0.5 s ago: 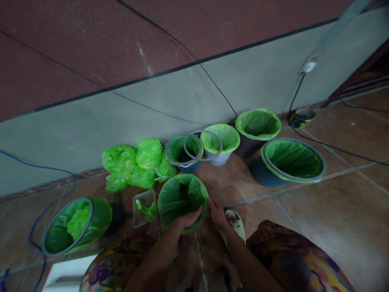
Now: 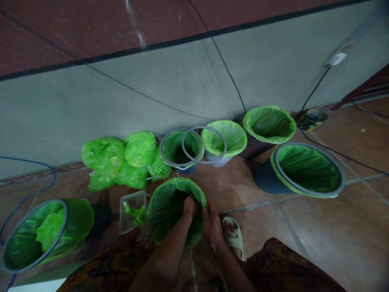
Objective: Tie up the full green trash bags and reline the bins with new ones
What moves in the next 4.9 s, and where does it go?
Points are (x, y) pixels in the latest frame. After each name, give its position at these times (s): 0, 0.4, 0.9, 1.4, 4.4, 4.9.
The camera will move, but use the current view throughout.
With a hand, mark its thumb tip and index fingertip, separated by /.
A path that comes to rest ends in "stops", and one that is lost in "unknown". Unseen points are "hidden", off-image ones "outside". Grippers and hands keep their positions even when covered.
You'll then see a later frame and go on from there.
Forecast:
green bin liner: (175, 209) (176, 210) (179, 217) (180, 211) (182, 211) (180, 209)
left hand: (200, 196)/(196, 193) (200, 202)/(201, 202) (183, 182)/(186, 180) (177, 183)/(179, 172) (188, 194)/(189, 196) (178, 171)/(179, 172)

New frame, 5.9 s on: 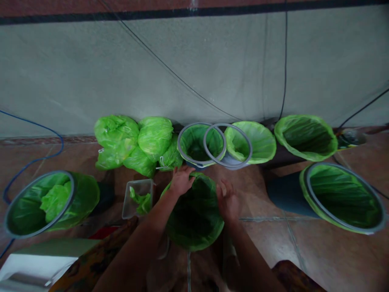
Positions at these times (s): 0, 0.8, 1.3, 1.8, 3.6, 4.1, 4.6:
grey plastic bin ring: (227, 146) (227, 146) (227, 146) (227, 146) (227, 146) (232, 148) (201, 221)
left hand: (194, 178)/(195, 172) (188, 178)/(193, 177) (193, 178)/(196, 172) (202, 190)/(194, 183) (171, 171)/(169, 167) (175, 183)/(175, 181) (167, 189)/(165, 180)
right hand: (217, 188)/(220, 183) (214, 184)/(210, 182) (209, 184)/(208, 183) (227, 191)/(228, 187) (229, 168)/(225, 172) (238, 165)/(239, 167) (231, 229)/(230, 237)

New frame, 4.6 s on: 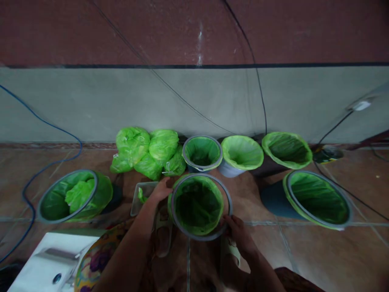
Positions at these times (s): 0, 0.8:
left hand: (174, 185)/(172, 179) (174, 190)/(176, 189)
right hand: (224, 215)/(224, 223) (225, 208)/(225, 209)

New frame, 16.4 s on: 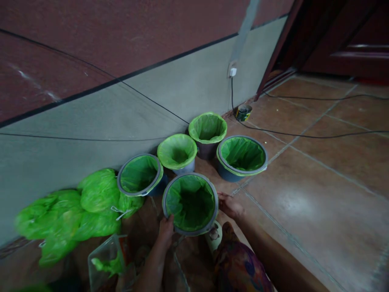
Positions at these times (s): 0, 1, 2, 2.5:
green bin liner: (190, 204) (166, 233) (154, 276) (156, 273)
blue plastic bin: (190, 206) (166, 235) (151, 267) (154, 264)
grey plastic bin ring: (190, 204) (166, 234) (154, 277) (156, 274)
left hand: (174, 214)/(175, 214) (140, 239)/(141, 237) (140, 251)/(146, 244) (142, 252)/(140, 234)
right hand: (215, 194)/(215, 195) (179, 203)/(184, 206) (151, 234)/(155, 227) (157, 235)/(158, 226)

